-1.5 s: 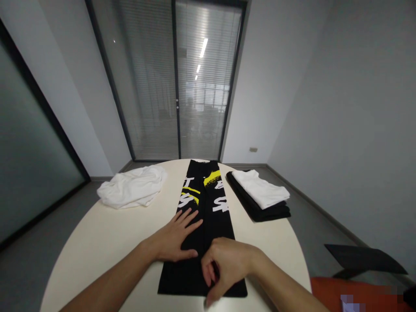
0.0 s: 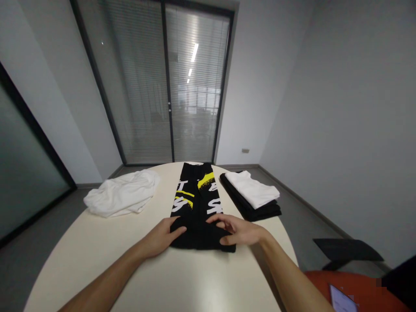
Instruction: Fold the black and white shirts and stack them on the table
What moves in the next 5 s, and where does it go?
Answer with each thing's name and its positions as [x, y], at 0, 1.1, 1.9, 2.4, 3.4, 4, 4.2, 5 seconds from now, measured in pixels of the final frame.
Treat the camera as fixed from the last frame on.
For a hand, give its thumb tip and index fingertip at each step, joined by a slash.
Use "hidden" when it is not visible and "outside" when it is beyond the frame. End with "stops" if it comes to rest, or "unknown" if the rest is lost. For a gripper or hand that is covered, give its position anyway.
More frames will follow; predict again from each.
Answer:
black T-shirt with yellow and white print: [198, 206] [194, 216] [195, 218] [195, 234] [198, 245] stops
left hand: [188, 227]/[191, 224] [182, 215]/[185, 209] [179, 212]/[181, 202] [180, 244]/[188, 234] [183, 217]/[184, 211] [183, 197]/[183, 193] [180, 201]/[179, 190] [181, 205]/[183, 193]
right hand: [223, 248]/[208, 225] [213, 215]/[210, 207] [216, 208]/[210, 199] [220, 240]/[206, 232] [212, 217]/[205, 210] [214, 193]/[212, 182] [213, 195]/[211, 188] [209, 198]/[206, 193]

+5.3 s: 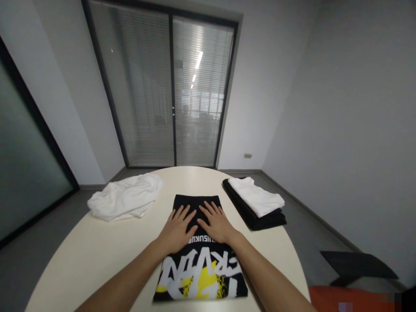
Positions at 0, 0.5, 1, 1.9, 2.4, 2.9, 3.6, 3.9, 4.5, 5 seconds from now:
black T-shirt with yellow and white print: [199, 246] [201, 242] [201, 242] [201, 242] [201, 242] [202, 242] [202, 241] [202, 241] [202, 239] [200, 226]
left hand: [196, 227]/[196, 212] [207, 277]/[219, 247] [204, 298]/[224, 256] [193, 227]/[197, 215] [181, 212]/[180, 205] [178, 212]/[175, 214] [177, 212]/[173, 215] [177, 215]/[174, 220] [180, 210]/[176, 211] [178, 203]/[176, 200]
right hand: [197, 222]/[199, 207] [203, 215]/[201, 205] [207, 214]/[203, 205] unknown

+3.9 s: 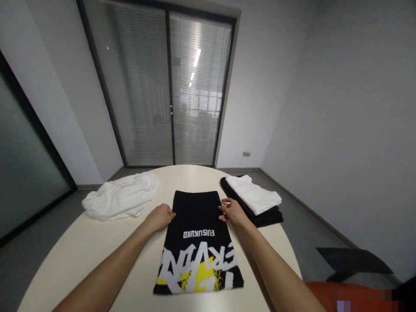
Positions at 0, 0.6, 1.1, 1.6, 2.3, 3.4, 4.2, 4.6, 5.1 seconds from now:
black T-shirt with yellow and white print: [198, 240] [198, 238] [196, 225] [195, 217] [194, 222] [195, 227] [193, 227] [192, 226] [198, 226]
left hand: [174, 214]/[170, 219] [177, 209]/[173, 209] [175, 202]/[172, 199] [174, 205]/[168, 204] [174, 215]/[175, 208] [176, 227]/[178, 217] [182, 244]/[189, 214] [184, 241]/[186, 216] [196, 257]/[211, 233]
right hand: [218, 205]/[221, 201] [218, 204]/[222, 199] [218, 199]/[222, 191] [217, 205]/[219, 187] [218, 220]/[212, 202] [225, 222]/[216, 227] [199, 237]/[194, 210] [207, 246]/[198, 211] [205, 214]/[204, 202]

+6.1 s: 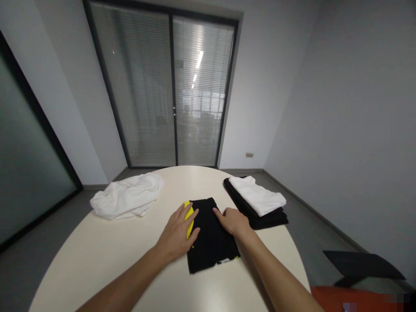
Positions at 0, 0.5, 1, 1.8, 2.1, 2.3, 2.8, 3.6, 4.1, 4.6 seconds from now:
black T-shirt with yellow and white print: [209, 235] [209, 235] [221, 223] [256, 179] [254, 179] [255, 187] [255, 190] stops
white T-shirt: [127, 196] [127, 196] [127, 196] [127, 196] [127, 196] [127, 196] [127, 196] [143, 195] [187, 205] [182, 208]
left hand: [197, 228]/[199, 211] [203, 250]/[208, 222] [191, 221]/[188, 207] [190, 222]/[189, 209] [190, 221]/[188, 209] [190, 221]/[188, 208] [190, 221]/[188, 209] [154, 202]/[158, 201] [174, 199]/[176, 198] [130, 190]/[132, 189]
right hand: [215, 209]/[224, 219] [214, 210]/[221, 215] [226, 202]/[230, 196] [251, 160]/[252, 159] [251, 161]/[251, 161] [255, 172]/[254, 171] [240, 181]/[245, 178] [206, 208]/[204, 200] [205, 218]/[204, 206] [226, 192]/[227, 202]

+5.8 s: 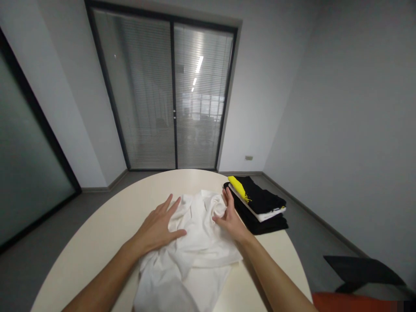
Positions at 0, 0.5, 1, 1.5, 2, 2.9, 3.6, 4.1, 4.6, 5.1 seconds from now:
white T-shirt: [190, 247] [186, 245] [176, 216] [183, 220] [190, 240] [184, 223] [182, 213] [181, 215] [180, 236] [180, 237]
left hand: [181, 230]/[179, 200] [174, 205]/[174, 201] [135, 194]/[119, 187] [178, 241]/[180, 239] [178, 251]/[181, 246] [155, 206]/[155, 197] [164, 218]/[155, 199] [180, 265]/[191, 249] unknown
right hand: [212, 215]/[227, 189] [208, 226]/[217, 197] [225, 207]/[226, 190] [233, 201]/[233, 200] [222, 203]/[229, 189] [225, 202]/[223, 198] [198, 237]/[198, 228] [222, 202]/[221, 203] [226, 202]/[226, 210] [200, 271]/[196, 249]

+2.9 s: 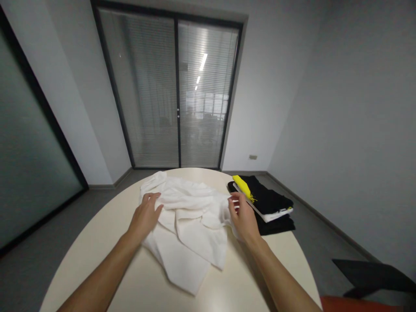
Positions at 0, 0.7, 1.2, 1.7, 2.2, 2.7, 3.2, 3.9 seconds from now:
white T-shirt: [188, 221] [186, 211] [186, 213] [184, 234] [185, 235] [184, 237] [178, 240] [181, 238]
left hand: [160, 204]/[160, 194] [168, 216]/[159, 197] [185, 263]/[195, 248] unknown
right hand: [230, 201]/[228, 197] [202, 235]/[202, 227] [227, 202]/[226, 202] [231, 201]/[231, 210] [205, 270]/[201, 247] [195, 276]/[188, 247] [201, 282]/[200, 256] [205, 243]/[205, 224]

